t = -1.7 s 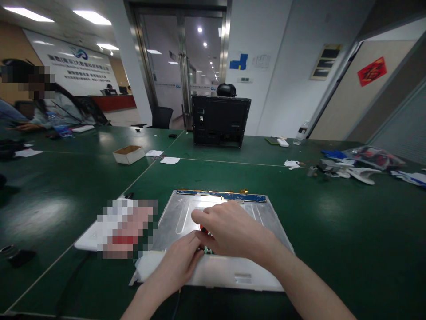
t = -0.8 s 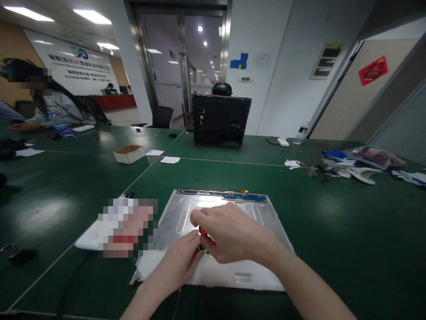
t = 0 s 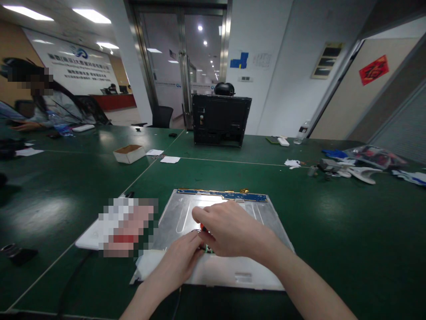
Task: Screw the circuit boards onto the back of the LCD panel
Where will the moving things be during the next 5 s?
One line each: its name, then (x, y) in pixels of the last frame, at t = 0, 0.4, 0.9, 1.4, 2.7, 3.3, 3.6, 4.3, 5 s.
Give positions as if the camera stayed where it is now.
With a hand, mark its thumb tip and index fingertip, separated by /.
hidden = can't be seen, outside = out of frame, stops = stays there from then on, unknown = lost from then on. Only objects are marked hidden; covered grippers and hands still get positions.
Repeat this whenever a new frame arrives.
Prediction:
orange and black screwdriver: (203, 230) (204, 227) (206, 223) (204, 228) (250, 194) (254, 199) stops
left hand: (199, 250)/(207, 250) (200, 251)/(207, 250) (199, 253)/(207, 251) (200, 252)/(207, 250) (201, 249)/(202, 244) (218, 210)/(215, 207) (214, 207)/(213, 208) (234, 209)/(232, 209) (243, 227)/(245, 225)
right hand: (205, 232)/(202, 225) (205, 230)/(203, 223) (206, 228)/(205, 220) (204, 232)/(204, 225) (249, 197)/(251, 191) (261, 202)/(256, 205) (263, 204)/(257, 206) stops

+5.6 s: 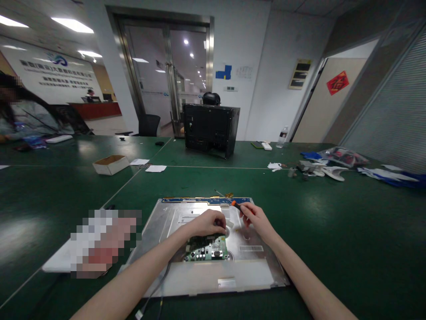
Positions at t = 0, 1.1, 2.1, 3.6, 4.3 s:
orange and black screwdriver: (235, 204) (244, 204) (232, 208) (230, 209) (224, 205)
right hand: (242, 207)/(239, 210) (246, 193)/(248, 186) (230, 209)/(233, 194) (227, 210)/(229, 196) (217, 202)/(225, 199)

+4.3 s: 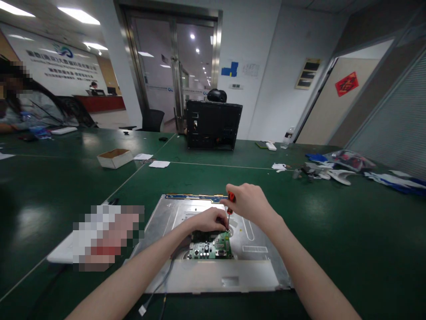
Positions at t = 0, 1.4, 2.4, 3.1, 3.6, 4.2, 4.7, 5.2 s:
right hand: (224, 200)/(232, 198) (229, 208)/(233, 205) (230, 210)/(237, 211) (235, 214)/(232, 208) (234, 213)/(233, 207) (234, 214)/(230, 207) (229, 205)/(233, 200) (230, 207)/(232, 201)

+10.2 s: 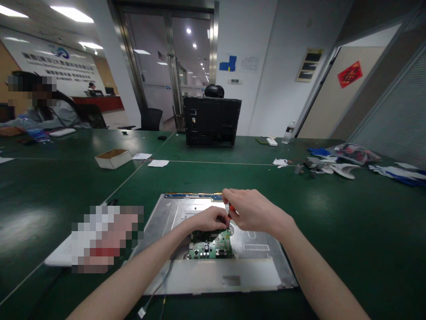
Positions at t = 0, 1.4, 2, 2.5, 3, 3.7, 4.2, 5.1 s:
right hand: (232, 211)/(228, 205) (229, 208)/(226, 200) (229, 207)/(228, 201) (231, 210)/(227, 202) (232, 213)/(226, 205) (228, 205)/(233, 201) (229, 203)/(230, 202) (225, 199)/(232, 198)

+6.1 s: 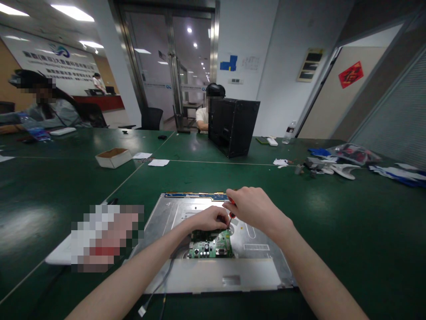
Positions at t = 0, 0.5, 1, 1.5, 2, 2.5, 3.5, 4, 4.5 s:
right hand: (228, 203)/(233, 202) (230, 212)/(228, 206) (228, 205)/(235, 208) (227, 209)/(231, 207) (230, 211)/(228, 206) (228, 206)/(231, 204) (230, 211)/(227, 209) (230, 209)/(229, 204) (229, 206)/(231, 207)

